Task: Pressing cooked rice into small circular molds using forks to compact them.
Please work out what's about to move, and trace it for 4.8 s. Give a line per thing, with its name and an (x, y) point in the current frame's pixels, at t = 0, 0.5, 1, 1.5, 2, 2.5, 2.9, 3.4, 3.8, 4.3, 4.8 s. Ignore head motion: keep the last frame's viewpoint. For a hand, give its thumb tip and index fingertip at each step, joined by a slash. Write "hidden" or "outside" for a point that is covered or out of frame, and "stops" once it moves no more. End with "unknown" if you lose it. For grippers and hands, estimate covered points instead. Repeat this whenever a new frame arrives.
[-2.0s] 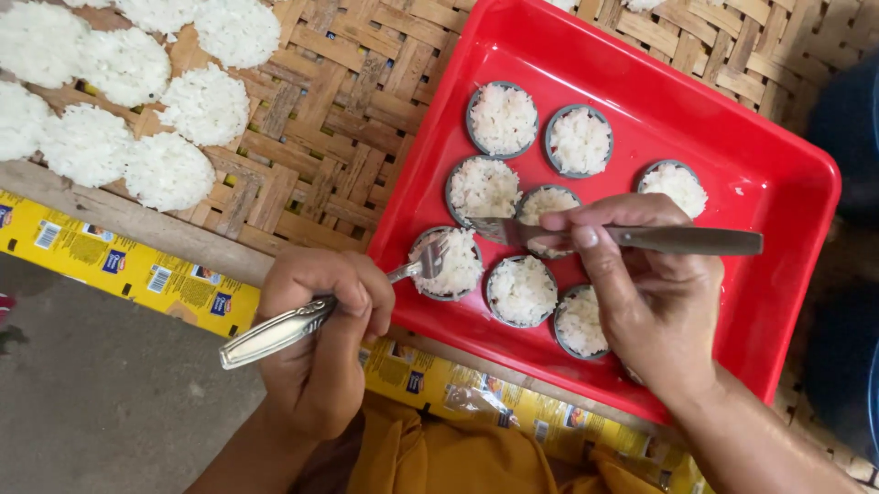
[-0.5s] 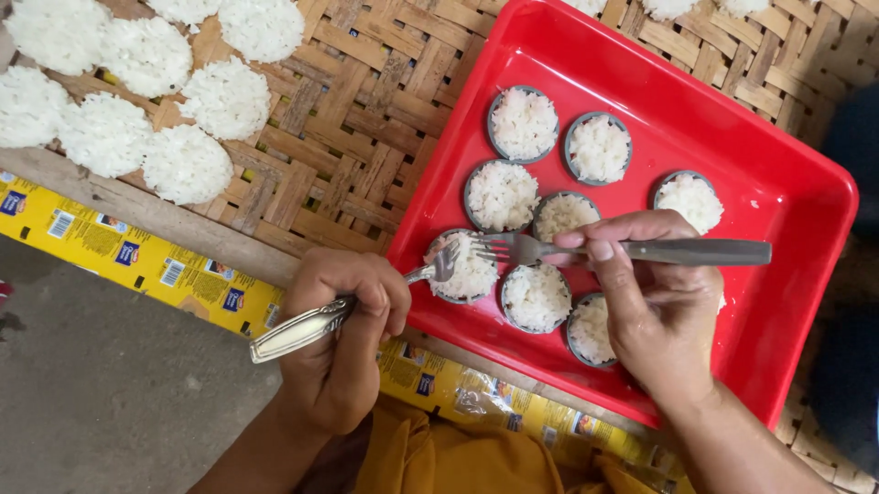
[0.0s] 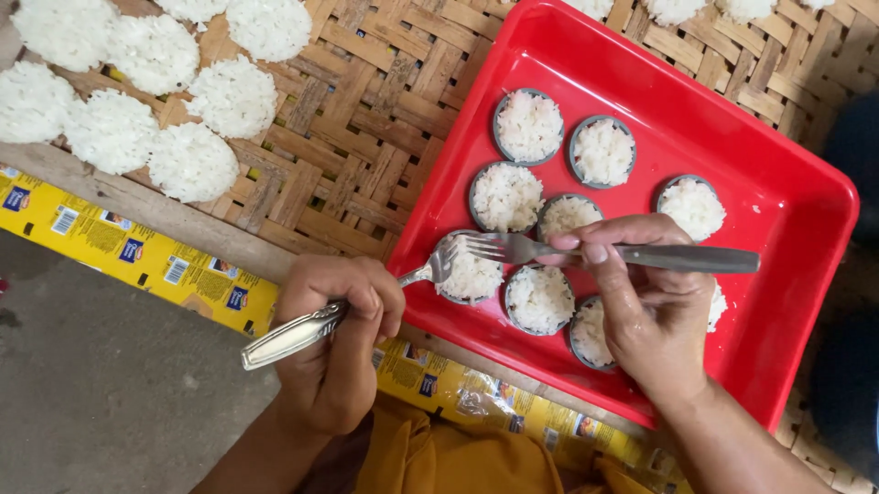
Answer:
ornate silver fork: (343, 307) (321, 331) (341, 320) (326, 328) (325, 326) (327, 332) (323, 342) (365, 328) (376, 314) (371, 320) (375, 306)
plain steel fork: (611, 254) (628, 244) (611, 234) (613, 239) (586, 249) (591, 264) (625, 244) (640, 256) (672, 260) (652, 277) (633, 276)
left hand: (376, 301)/(369, 297) (352, 324)/(338, 322) (370, 315)/(366, 314) (351, 322)/(336, 324) (348, 321)/(334, 320) (358, 324)/(345, 320) (359, 333)/(342, 333) (397, 323)/(392, 320) (403, 312)/(399, 309) (400, 318)/(395, 314) (402, 300)/(399, 300)
right hand: (593, 250)/(595, 236) (609, 240)/(612, 223) (595, 231)/(598, 215) (599, 235)/(604, 219) (574, 246)/(575, 229) (577, 262)/(578, 248) (610, 239)/(619, 227) (612, 246)/(624, 239) (645, 238)/(660, 234) (621, 257)/(641, 245) (600, 260)/(618, 251)

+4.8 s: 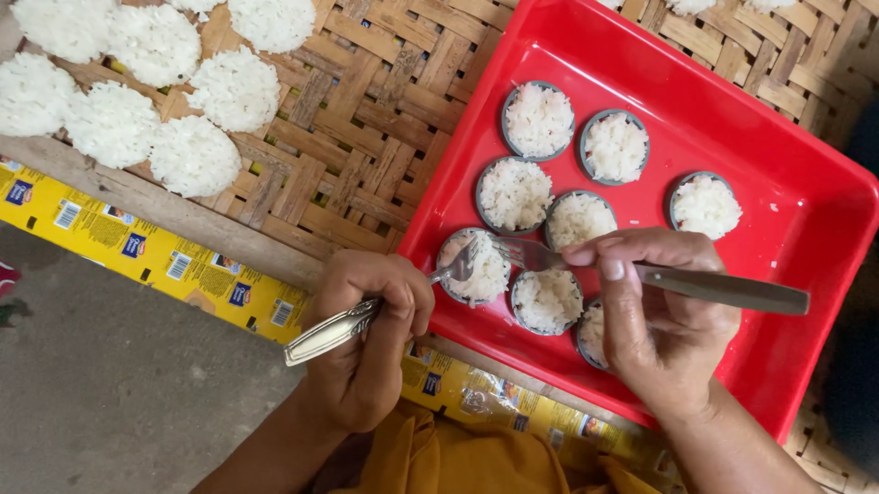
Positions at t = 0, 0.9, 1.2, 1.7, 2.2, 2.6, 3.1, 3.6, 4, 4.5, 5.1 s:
ornate silver fork: (378, 305) (362, 330) (365, 327) (369, 318) (373, 316) (368, 312) (347, 326) (351, 317) (356, 319) (353, 312) (345, 319)
plain steel fork: (643, 274) (667, 307) (621, 320) (651, 260) (657, 263) (649, 261) (644, 259) (643, 262) (630, 265) (627, 262) (615, 251)
left hand: (405, 299)/(403, 299) (395, 329)/(389, 326) (394, 321)/(387, 321) (393, 316)/(390, 315) (398, 312)/(394, 314) (393, 310)/(390, 311) (376, 325)/(366, 321) (381, 316)/(372, 309) (382, 318)/(376, 314) (379, 312)/(373, 307) (372, 316)/(365, 309)
right hand: (610, 258)/(628, 249) (622, 289)/(638, 283) (564, 316)/(584, 310) (621, 251)/(629, 241) (639, 252)/(650, 243) (629, 252)/(639, 247) (630, 250)/(636, 241) (622, 258)/(631, 246) (611, 258)/(624, 248) (606, 258)/(608, 245) (595, 251)/(595, 237)

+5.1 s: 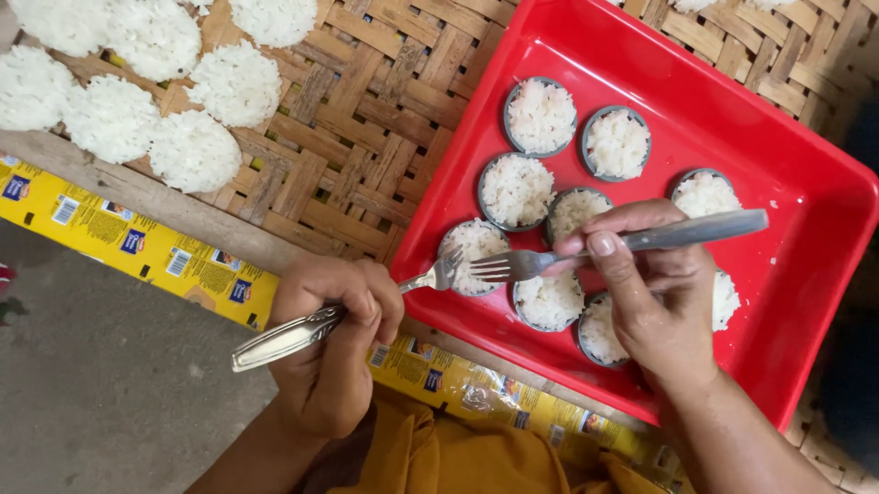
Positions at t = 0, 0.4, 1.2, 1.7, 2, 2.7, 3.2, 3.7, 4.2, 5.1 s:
ornate silver fork: (345, 310) (381, 330) (571, 355) (556, 340) (559, 351) (585, 350) (604, 356) (593, 375) (584, 360) (561, 352)
plain steel fork: (618, 244) (793, 277) (812, 334) (787, 334) (772, 337) (805, 364) (788, 372) (778, 394) (788, 409) (774, 385)
left hand: (372, 308)/(365, 301) (413, 326)/(404, 321) (598, 360)/(610, 364) (573, 343)/(587, 351) (580, 356)/(593, 359) (604, 356)/(618, 357) (624, 366)/(639, 365) (603, 388)/(630, 386) (604, 368)/(618, 366) (580, 360)/(591, 361)
right hand: (598, 244)/(598, 230) (793, 258)/(789, 248) (799, 323)/(804, 314) (768, 324)/(776, 316) (738, 326)/(743, 316) (790, 347)/(805, 346) (758, 350)/(795, 350) (718, 364)/(752, 368) (767, 389)/(798, 380) (749, 375)/(759, 368)

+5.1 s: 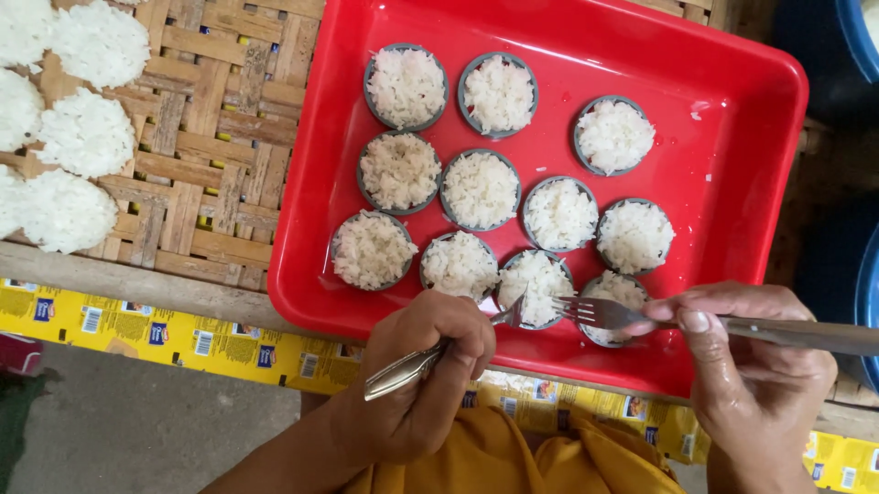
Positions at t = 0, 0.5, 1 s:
ornate silver fork: (446, 346) (444, 348) (477, 377)
left hand: (473, 348)/(474, 350) (469, 349)/(474, 351) (499, 383)/(504, 387)

